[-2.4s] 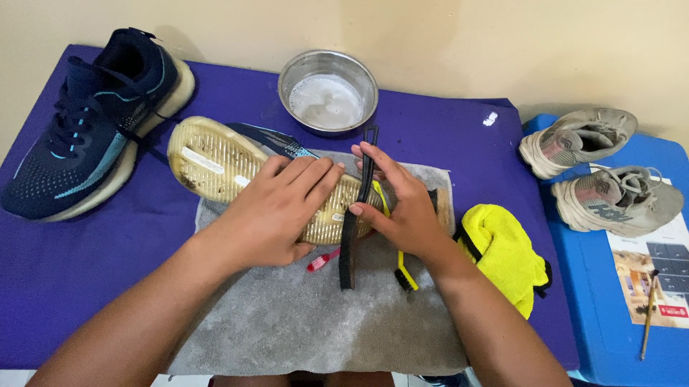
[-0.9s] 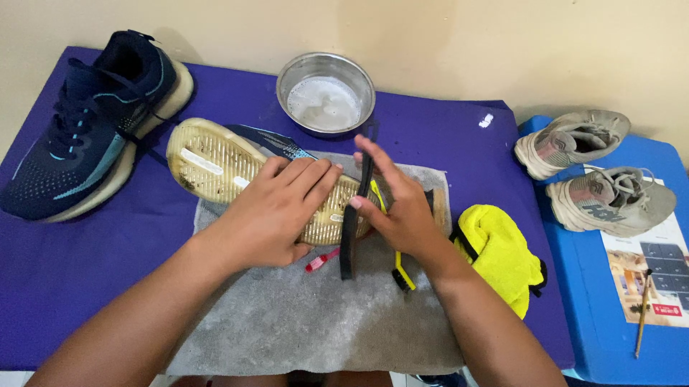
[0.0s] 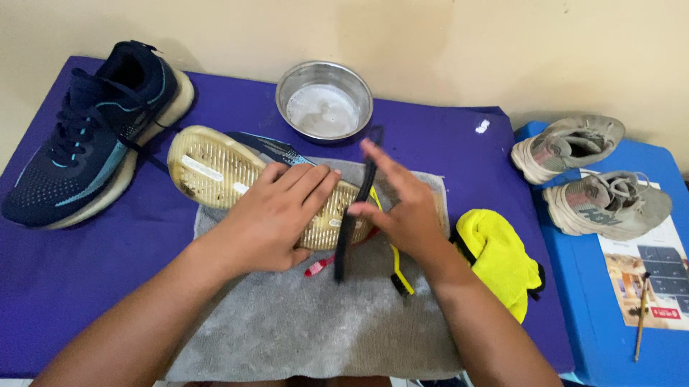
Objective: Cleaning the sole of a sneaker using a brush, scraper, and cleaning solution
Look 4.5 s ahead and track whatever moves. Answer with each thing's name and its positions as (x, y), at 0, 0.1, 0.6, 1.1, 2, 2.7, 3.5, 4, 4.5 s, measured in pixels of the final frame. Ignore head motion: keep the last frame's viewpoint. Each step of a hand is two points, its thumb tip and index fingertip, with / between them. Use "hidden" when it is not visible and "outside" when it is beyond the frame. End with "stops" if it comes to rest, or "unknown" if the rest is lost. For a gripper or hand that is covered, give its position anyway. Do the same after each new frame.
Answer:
right hand: (349, 212)/(367, 147) (347, 222)/(356, 157) (350, 223)/(363, 154) (346, 223)/(359, 156) (348, 220)/(364, 152) (349, 218)/(366, 150) (351, 221)/(367, 150) (349, 217)/(371, 146) (347, 211)/(365, 144)

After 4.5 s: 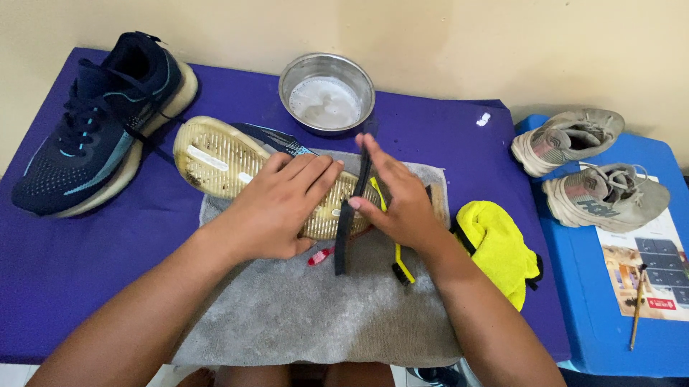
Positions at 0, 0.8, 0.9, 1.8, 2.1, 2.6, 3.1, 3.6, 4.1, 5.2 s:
right hand: (350, 201)/(367, 135) (348, 208)/(366, 142) (344, 213)/(357, 146) (347, 207)/(367, 138) (346, 207)/(365, 140) (347, 207)/(364, 143) (350, 204)/(370, 138) (346, 207)/(360, 144) stops

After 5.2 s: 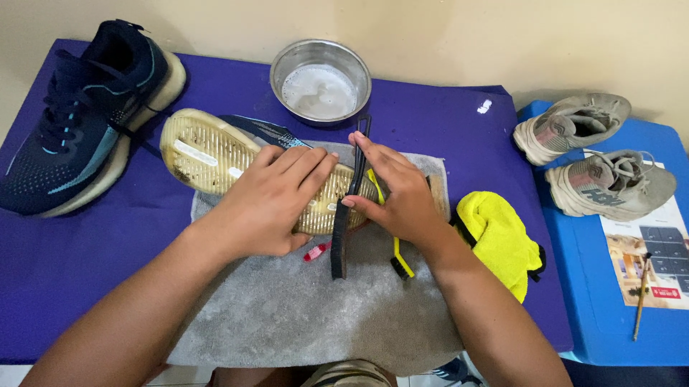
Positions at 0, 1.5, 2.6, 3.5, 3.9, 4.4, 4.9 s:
right hand: (341, 199)/(355, 134) (342, 193)/(366, 123) (340, 202)/(357, 137) (337, 204)/(352, 138) (334, 210)/(344, 142) (338, 210)/(346, 145) (344, 195)/(360, 138)

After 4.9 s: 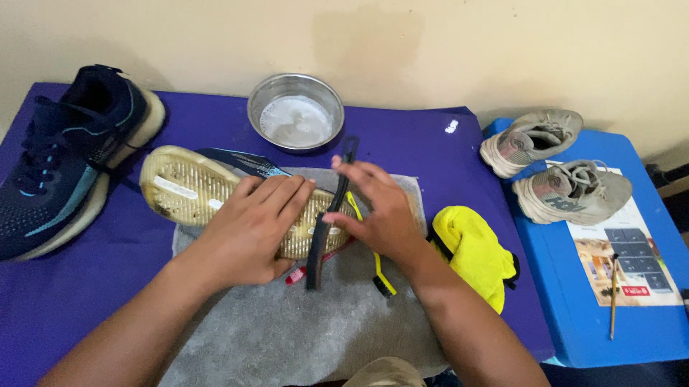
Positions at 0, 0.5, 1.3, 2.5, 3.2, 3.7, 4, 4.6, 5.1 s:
long black narrow brush: (329, 213) (335, 208) (337, 210) (338, 209) (334, 214) (338, 205) (339, 203) (333, 212) (332, 209)
right hand: (324, 218)/(335, 164) (327, 212)/(340, 160) (352, 199)/(342, 164) (339, 208)/(339, 164) (332, 216)/(332, 171) (336, 209)/(342, 158) (337, 208)/(344, 157) (331, 218)/(335, 166) (331, 211)/(336, 163)

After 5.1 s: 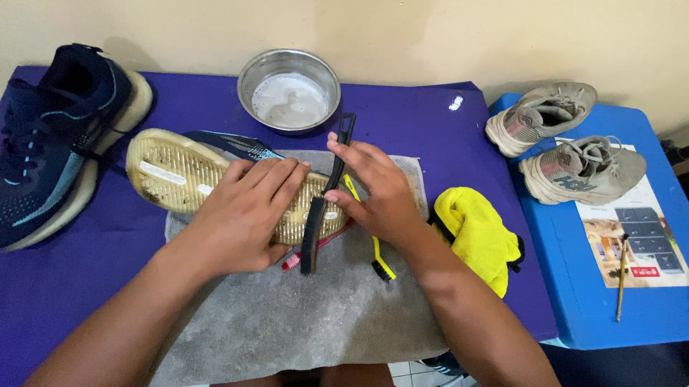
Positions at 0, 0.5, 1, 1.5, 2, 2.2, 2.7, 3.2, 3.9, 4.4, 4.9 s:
navy sneaker with dirty yellowish ribbed sole: (237, 187) (237, 188) (235, 187) (235, 186) (239, 186) (237, 182) (242, 174) stops
long black narrow brush: (326, 193) (329, 193) (335, 190) (350, 175) (404, 138) (400, 142) (408, 158) (366, 196) (345, 204) (344, 203) (337, 205)
left hand: (281, 250)/(306, 170) (283, 252)/(305, 171) (284, 252)/(305, 171) (288, 249)/(305, 169) (288, 250)/(307, 168) (287, 246)/(309, 161) (300, 237)/(299, 158) (286, 227)/(302, 153) (299, 229)/(304, 152) stops
right hand: (326, 196)/(329, 145) (329, 193)/(333, 150) (334, 192)/(337, 153) (358, 169)/(365, 130) (428, 124)/(438, 98) (421, 132)/(433, 99) (413, 167)/(416, 105) (359, 188)/(348, 148) (333, 205)/(338, 156) (332, 207)/(337, 154) (340, 186)/(340, 158)

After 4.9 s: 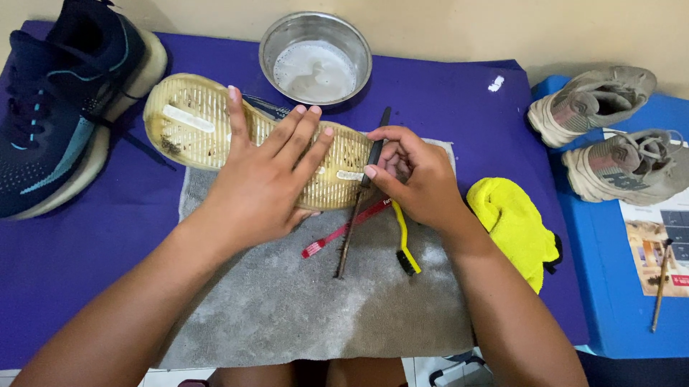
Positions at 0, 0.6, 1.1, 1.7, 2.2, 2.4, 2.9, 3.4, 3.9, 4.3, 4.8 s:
long black narrow brush: (362, 190) (374, 186) (376, 186) (371, 185) (374, 184) (388, 180) (467, 188) (407, 276) (401, 266) (393, 265) (394, 269)
left hand: (319, 213)/(331, 129) (315, 217)/(330, 131) (315, 215)/(331, 129) (315, 217)/(331, 129) (314, 213)/(330, 130) (317, 211)/(331, 129) (326, 221)/(332, 124) (334, 218)/(335, 126) (338, 209)/(334, 127) stops
right hand: (367, 169)/(369, 139) (378, 159)/(384, 128) (380, 154)/(391, 96) (381, 153)/(402, 94) (384, 150)/(400, 99) (400, 137)/(415, 96) (518, 211)/(521, 190) (428, 316)/(448, 320) (413, 313)/(421, 280) (403, 310)/(409, 276) (410, 309)/(409, 279)

